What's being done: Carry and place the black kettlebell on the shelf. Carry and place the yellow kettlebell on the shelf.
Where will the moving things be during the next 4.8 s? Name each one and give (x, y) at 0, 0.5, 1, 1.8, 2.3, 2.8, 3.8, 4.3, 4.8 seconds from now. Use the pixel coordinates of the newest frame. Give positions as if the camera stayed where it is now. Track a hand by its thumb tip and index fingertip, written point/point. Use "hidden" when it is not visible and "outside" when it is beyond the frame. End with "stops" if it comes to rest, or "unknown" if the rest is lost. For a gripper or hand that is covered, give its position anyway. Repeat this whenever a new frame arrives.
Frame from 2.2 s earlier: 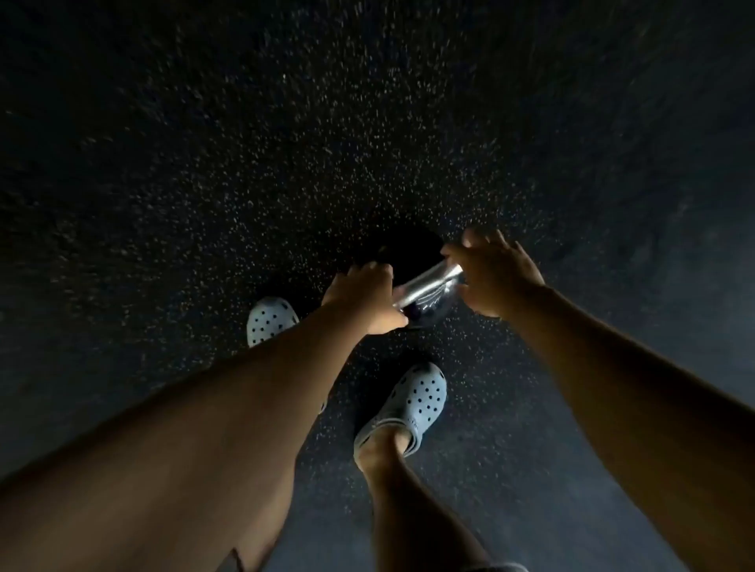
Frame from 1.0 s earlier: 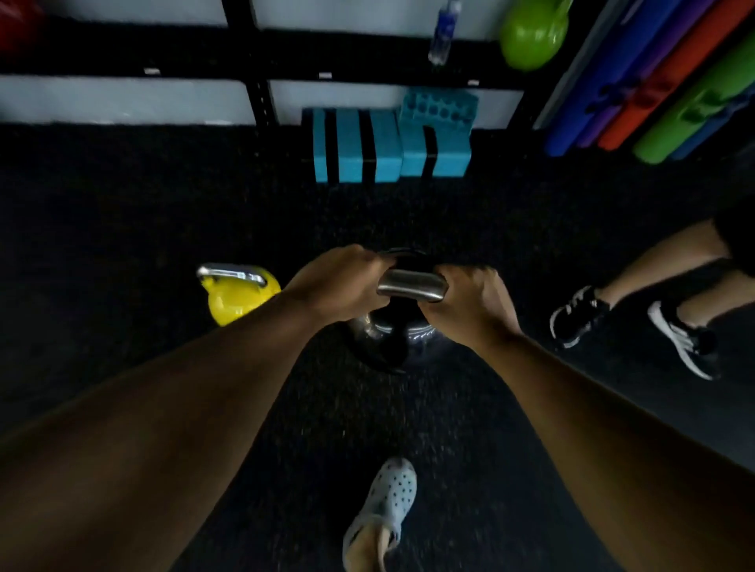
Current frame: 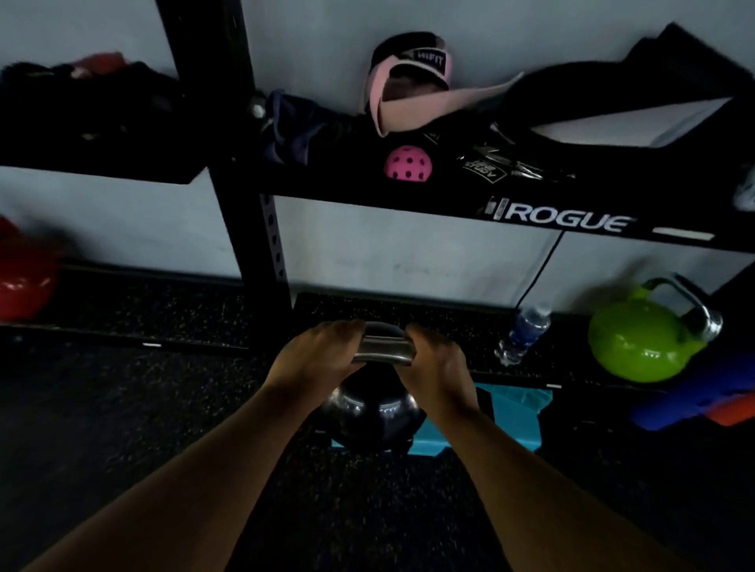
black kettlebell: (375, 395) (373, 327) (367, 309) (368, 302) stops
yellow kettlebell: outside outside outside outside outside outside outside (94, 367) (147, 286)
left hand: (368, 356)/(361, 333) (364, 283)/(360, 264) (363, 266)/(359, 255) (283, 318)/(286, 280) outside outside outside (66, 345)/(64, 341) (132, 260)/(135, 254)
right hand: (402, 354)/(399, 349) (390, 283)/(391, 279) (389, 267)/(388, 265) (317, 297)/(312, 272) (153, 559)/(153, 530) outside outside (96, 350)/(111, 347) (154, 272)/(163, 266)

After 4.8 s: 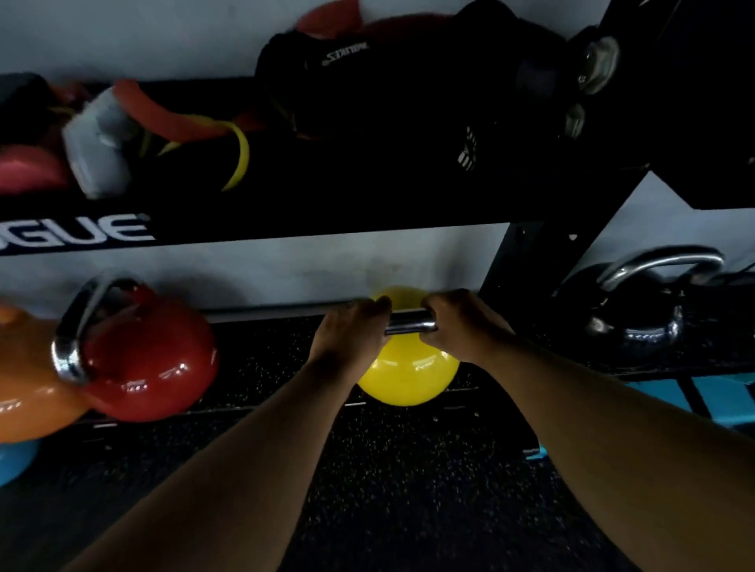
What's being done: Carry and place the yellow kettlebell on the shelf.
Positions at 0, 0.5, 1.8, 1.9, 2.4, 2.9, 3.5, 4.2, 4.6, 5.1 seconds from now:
yellow kettlebell: (407, 350) (404, 332) stops
yellow kettlebell: outside outside outside outside outside outside outside outside (263, 401) (299, 361)
left hand: (390, 321)/(383, 309) (389, 288)/(384, 274) outside outside unknown
right hand: (423, 332)/(424, 319) (428, 291)/(429, 278) outside outside unknown

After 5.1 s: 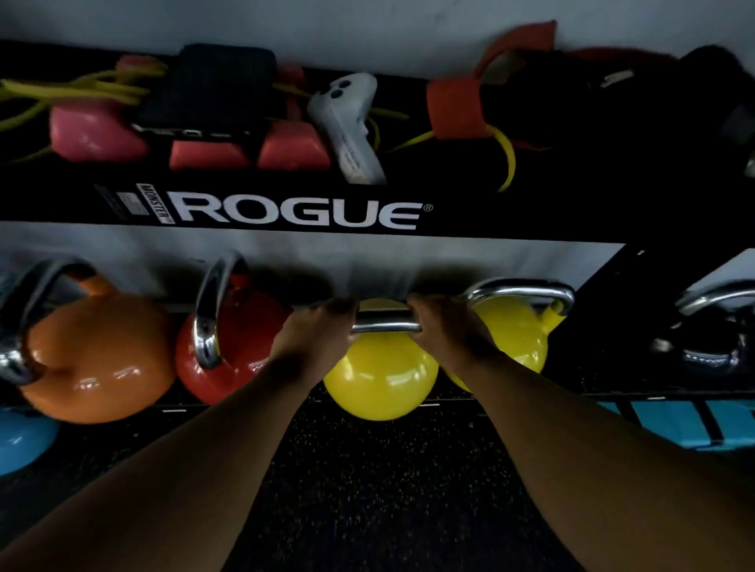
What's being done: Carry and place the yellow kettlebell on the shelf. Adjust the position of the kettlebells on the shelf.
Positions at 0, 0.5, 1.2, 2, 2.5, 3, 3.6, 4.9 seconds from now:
yellow kettlebell: (381, 360) (384, 354) (379, 354) (349, 352) stops
left hand: (354, 328)/(354, 305) (371, 304)/(367, 290) (367, 305)/(360, 289) (524, 383)/(530, 348) (737, 382)/(730, 352) outside/(724, 278) (750, 285)/(701, 268) (730, 272)/(702, 255)
right hand: (409, 328)/(409, 312) (421, 314)/(422, 303) (417, 303)/(415, 289) (603, 375)/(586, 342) outside outside outside outside

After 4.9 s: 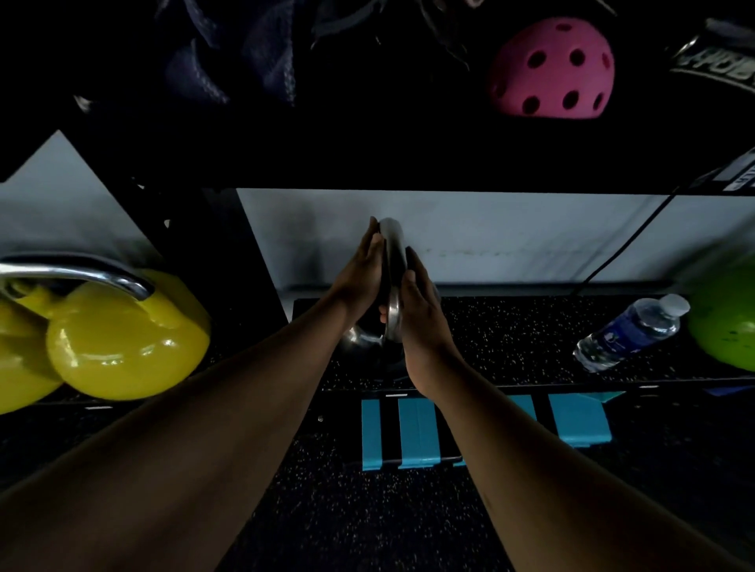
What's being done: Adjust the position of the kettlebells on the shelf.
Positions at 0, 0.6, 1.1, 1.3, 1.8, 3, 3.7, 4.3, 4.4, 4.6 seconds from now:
yellow kettlebell: (125, 333) (125, 333) (125, 333) (125, 333) (125, 333) (114, 336) stops
left hand: (377, 235)/(372, 216) (378, 234)/(374, 214) (376, 236)/(373, 216) (382, 250)/(383, 233) (260, 320)/(277, 310) (17, 251)/(16, 246) (28, 241)/(66, 228) (51, 240)/(85, 229) stops
right hand: (409, 272)/(407, 249) (410, 273)/(411, 249) (404, 272)/(407, 248) (402, 269)/(395, 253) (318, 294)/(326, 291) (3, 280)/(61, 282) (44, 282)/(68, 265) stops

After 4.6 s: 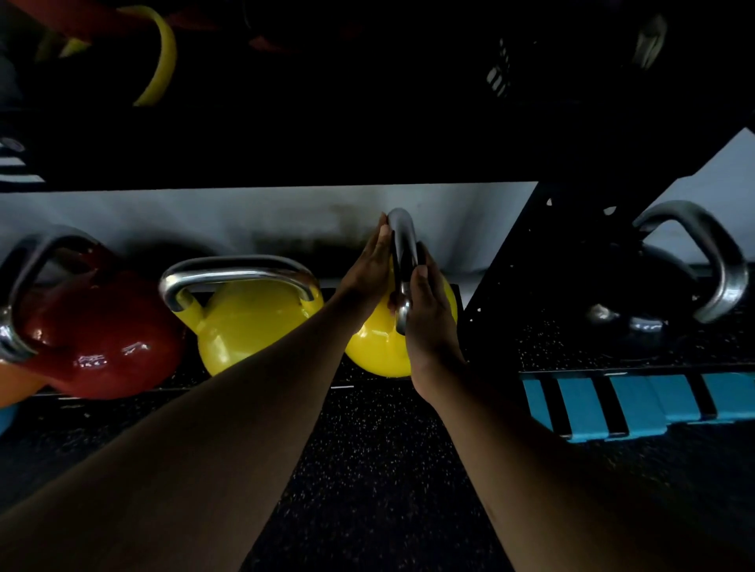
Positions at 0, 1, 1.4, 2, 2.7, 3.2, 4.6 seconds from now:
yellow kettlebell: (250, 318) (250, 318) (285, 325) (277, 330) (279, 322) (279, 318) (274, 316)
left hand: (382, 232)/(384, 220) (306, 257)/(302, 231) (197, 286)/(153, 273) (209, 275)/(232, 263) (215, 246)/(218, 226) (200, 237)/(215, 216) (191, 230)/(212, 208)
right hand: (418, 272)/(415, 247) (373, 258)/(383, 227) (246, 278)/(278, 255) (208, 293)/(241, 298) (225, 289)/(222, 274) (220, 274)/(226, 250) (213, 271)/(212, 252)

